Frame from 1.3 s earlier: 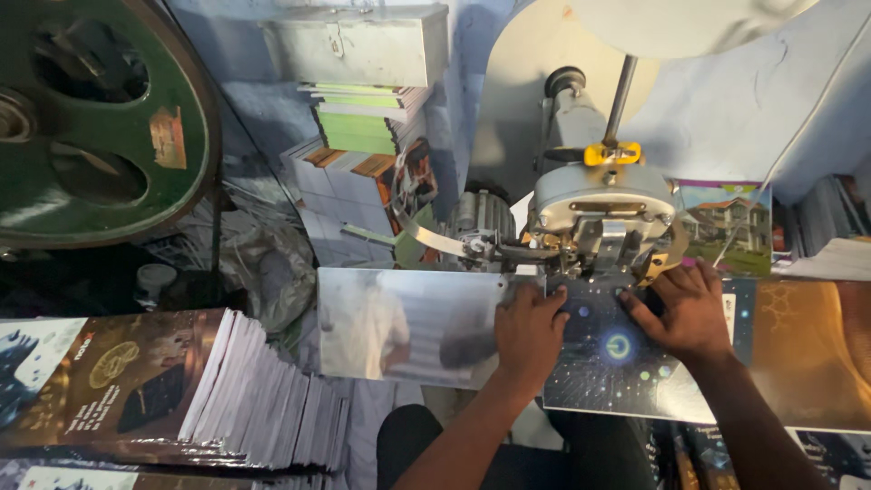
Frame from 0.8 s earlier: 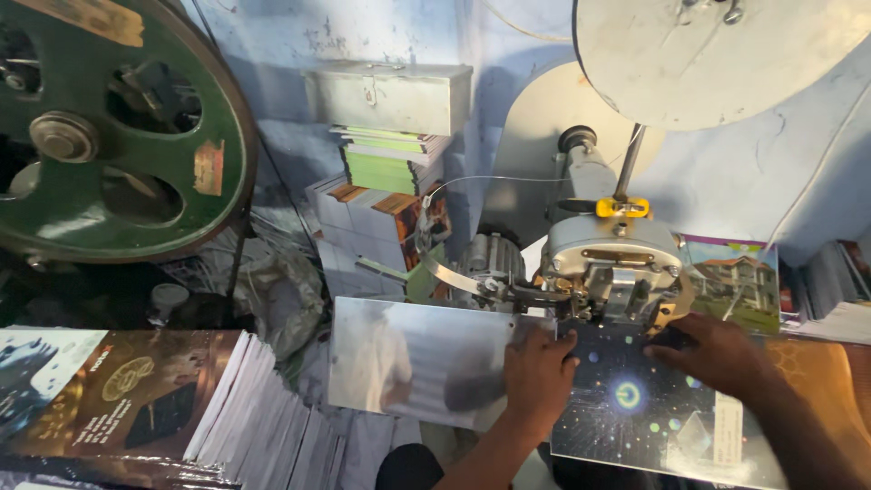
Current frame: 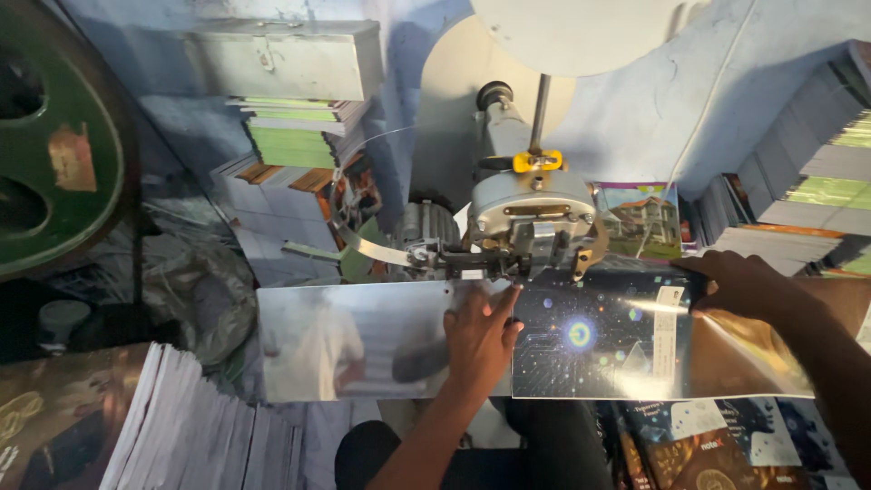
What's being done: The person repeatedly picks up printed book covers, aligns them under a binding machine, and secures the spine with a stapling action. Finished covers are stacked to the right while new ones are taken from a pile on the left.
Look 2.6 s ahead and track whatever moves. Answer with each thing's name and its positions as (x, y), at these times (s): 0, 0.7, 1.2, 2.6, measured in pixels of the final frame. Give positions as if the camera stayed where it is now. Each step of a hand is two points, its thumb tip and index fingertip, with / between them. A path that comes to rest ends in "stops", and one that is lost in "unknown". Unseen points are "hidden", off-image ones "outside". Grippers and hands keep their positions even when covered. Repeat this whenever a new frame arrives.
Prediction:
book with starry blue and brown cover: (685, 335) (764, 364) (857, 407) hidden
right hand: (693, 313)/(674, 262) (802, 358)/(813, 329) outside (696, 376)/(710, 338)

